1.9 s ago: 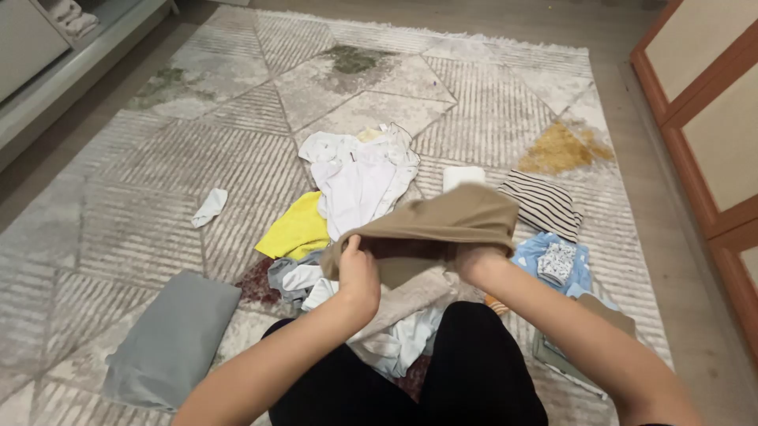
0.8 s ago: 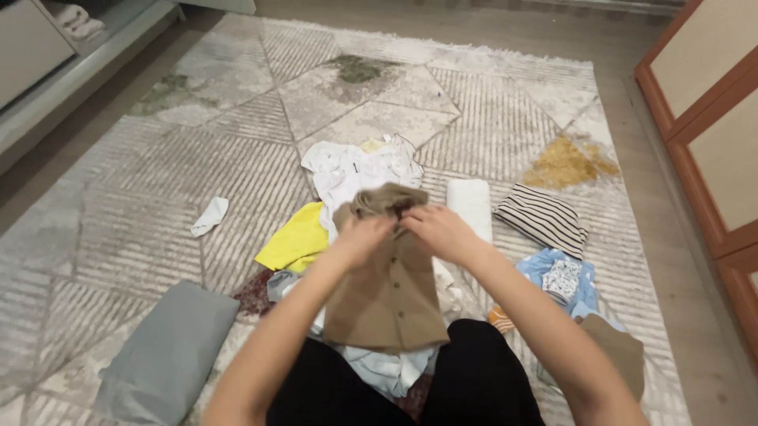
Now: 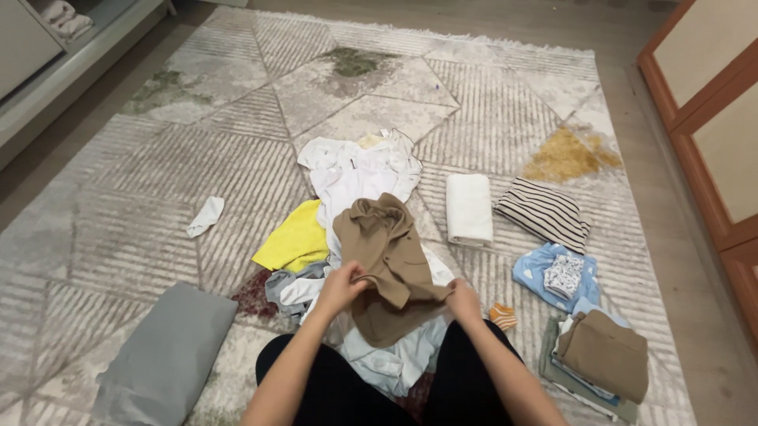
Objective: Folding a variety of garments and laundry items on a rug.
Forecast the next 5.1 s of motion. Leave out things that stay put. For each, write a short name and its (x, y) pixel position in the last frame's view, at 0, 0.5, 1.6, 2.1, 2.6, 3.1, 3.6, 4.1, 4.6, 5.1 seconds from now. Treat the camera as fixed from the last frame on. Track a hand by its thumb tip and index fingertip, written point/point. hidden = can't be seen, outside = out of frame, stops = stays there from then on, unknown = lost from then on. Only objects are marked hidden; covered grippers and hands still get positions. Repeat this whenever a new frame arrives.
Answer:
brown button-up shirt: (385, 267) (391, 233) (398, 287) (388, 316) (400, 327) (392, 325) (396, 317) stops
left hand: (365, 283)/(359, 271) (284, 207)/(293, 206) (345, 330)/(355, 334) (329, 275)/(321, 276) (364, 276)/(370, 279) (327, 268)/(335, 271) (296, 275)/(271, 251) (360, 245)/(348, 238) (333, 260)/(332, 258) (339, 244)/(344, 238)
right hand: (451, 290)/(450, 285) (500, 237)/(497, 231) (482, 299)/(476, 306) (446, 263)/(444, 263) (431, 259)/(433, 262) (440, 252)/(439, 251) (468, 248)/(479, 229) (433, 239)/(432, 236) (432, 242)/(415, 233) (436, 247)/(418, 232)

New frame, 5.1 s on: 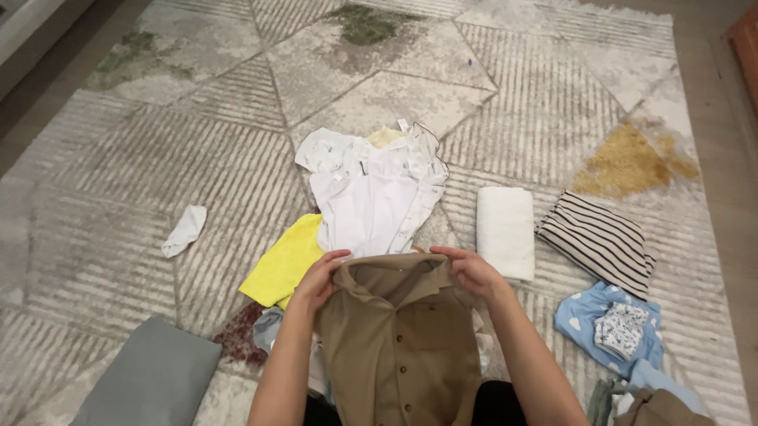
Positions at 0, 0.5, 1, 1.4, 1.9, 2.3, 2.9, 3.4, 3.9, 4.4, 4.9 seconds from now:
brown button-up shirt: (399, 343) (401, 339) (399, 336) (403, 345) (417, 370) (435, 366) outside (438, 377) (459, 419) outside (460, 259)
left hand: (339, 259)/(346, 252) (352, 283)/(356, 261) (350, 286)/(370, 252) (360, 298)/(384, 280) (363, 291)/(356, 285) (380, 376)/(389, 316) outside (411, 297)/(374, 277) (440, 393)/(456, 347) outside/(430, 391) (403, 243)/(404, 240)
right hand: (450, 270)/(430, 250) (439, 272)/(428, 244) (431, 273)/(419, 260) (440, 278)/(428, 262) (490, 308)/(473, 285) (543, 325)/(536, 302) (587, 409)/(557, 362) (482, 309)/(515, 299) (466, 378)/(464, 314) (509, 422)/(489, 349) (558, 225)/(536, 196)

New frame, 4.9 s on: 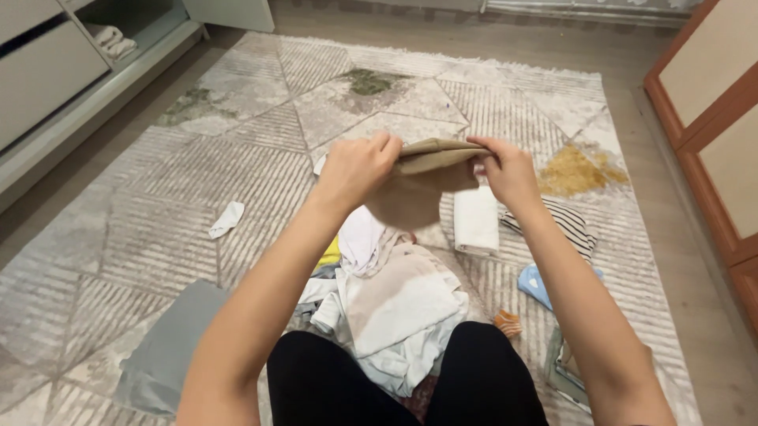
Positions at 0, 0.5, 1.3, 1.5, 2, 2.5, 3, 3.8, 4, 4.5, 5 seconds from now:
brown button-up shirt: (424, 178) (409, 310) (404, 295) (403, 294) (398, 290) (400, 303) (399, 300) (400, 291) stops
left hand: (386, 156)/(386, 152) (399, 381)/(403, 363) (390, 267)/(378, 241) (399, 301)/(371, 295) (389, 289)/(383, 289) (385, 323)/(373, 302) (380, 354)/(389, 315) (378, 282)/(374, 279) (379, 281)/(369, 280) (399, 279)/(399, 275) (398, 286)/(374, 269)
right hand: (487, 159)/(472, 142) (473, 318)/(460, 319) (439, 281)/(428, 292) (422, 299)/(424, 296) (420, 289)/(420, 281) (428, 323)/(432, 301) (415, 360)/(413, 313) (419, 276)/(424, 271) (419, 282)/(426, 277) (402, 274)/(400, 268) (399, 288)/(407, 267)

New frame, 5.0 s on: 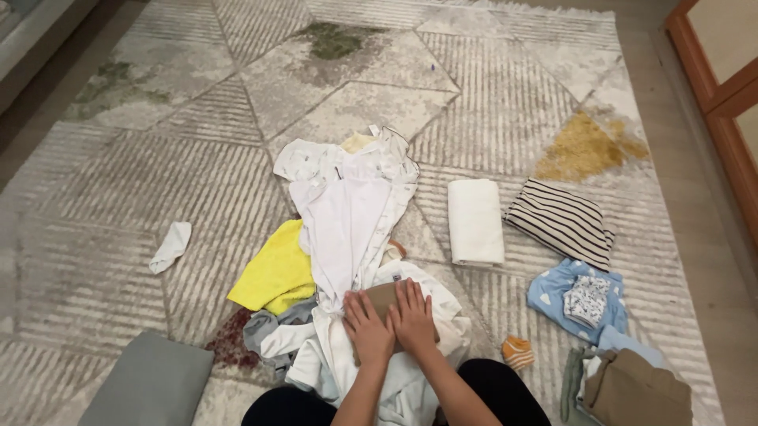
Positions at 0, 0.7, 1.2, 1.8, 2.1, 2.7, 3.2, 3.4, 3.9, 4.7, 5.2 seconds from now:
brown button-up shirt: (388, 310) (417, 308) (648, 389) (675, 391) (679, 386) (663, 390) stops
white cloth with small label: (341, 343) (341, 343) (341, 343) (341, 343) (341, 343) (341, 343) (341, 343) (397, 324) (422, 340) (413, 334) (408, 291)
left hand: (389, 309)/(359, 291) (422, 313)/(392, 286) (622, 388)/(608, 331) (608, 365)/(593, 325) (625, 375)/(638, 348) (517, 325)/(514, 308) (356, 351)/(339, 333) (356, 351)/(338, 346) (373, 370)/(365, 366) (363, 355)/(350, 358) (337, 290)/(323, 276)
right hand: (391, 309)/(399, 282) (444, 320)/(436, 305) (648, 391)/(581, 366) (695, 416)/(727, 402) (647, 358)/(646, 341) (622, 366)/(667, 353) (508, 331)/(510, 313) (454, 320)/(466, 302) (490, 339)/(490, 314) (471, 328)/(474, 328) (470, 254)/(478, 259)

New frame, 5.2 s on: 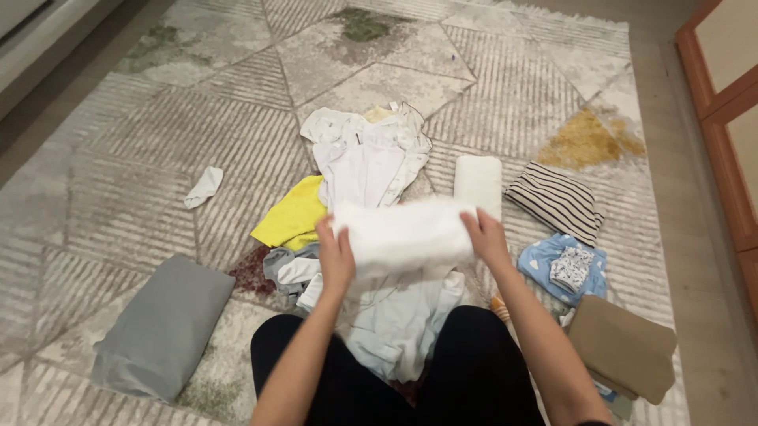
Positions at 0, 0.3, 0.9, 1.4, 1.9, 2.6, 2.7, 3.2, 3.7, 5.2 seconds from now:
white cloth with small label: (405, 239) (401, 183) (394, 271) (396, 278) (402, 283) (412, 252) (411, 232) (395, 261) (397, 273) (397, 262)
left hand: (343, 228)/(331, 215) (325, 137)/(307, 118) (349, 294)/(335, 277) (350, 286)/(342, 290) (354, 291)/(344, 294) (391, 224)/(401, 213) (383, 209)/(390, 199) (374, 290)/(377, 286) (377, 324)/(386, 310) (362, 265)/(347, 254)
right hand: (463, 214)/(471, 221) (481, 142)/(489, 159) (452, 284)/(457, 283) (448, 277)/(457, 278) (453, 288)/(459, 292) (437, 244)/(439, 217) (455, 232)/(452, 207) (448, 287)/(439, 282) (442, 288)/(410, 277) (436, 264)/(439, 276)

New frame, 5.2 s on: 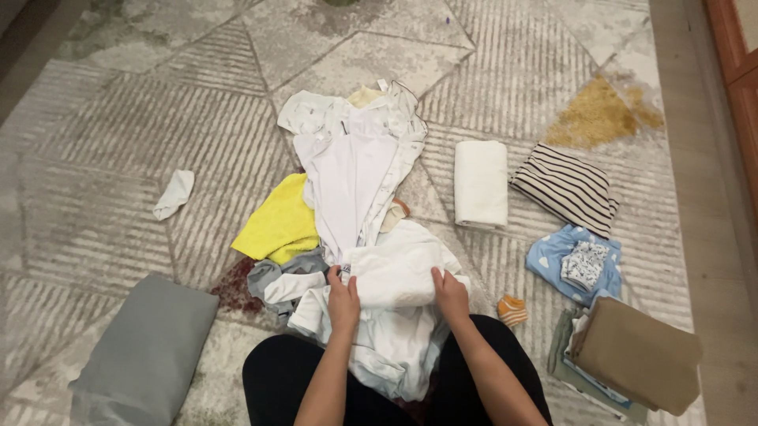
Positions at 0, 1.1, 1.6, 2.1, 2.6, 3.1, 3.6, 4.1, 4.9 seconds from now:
white cloth with small label: (392, 276) (295, 291) (193, 264) (200, 224) (187, 226) stops
yellow cloth: (278, 221) (278, 221) (269, 216) (306, 227) (313, 224) (341, 256) (369, 291) (397, 203) (393, 284)
left hand: (353, 276)/(337, 264) (305, 281)/(302, 267) (198, 269)/(176, 262) (210, 250)/(179, 242) (294, 253)/(277, 221) (297, 242)/(301, 227) (292, 236)/(286, 225) (288, 244)/(299, 222) (330, 281)/(331, 270)
right hand: (435, 269)/(438, 279) (341, 327)/(309, 326) (272, 262)/(267, 233) (326, 258)/(322, 253) (321, 236)/(327, 225) (395, 230)/(385, 212) (487, 235)/(481, 214) (527, 191)/(515, 177) (475, 262)/(472, 253)

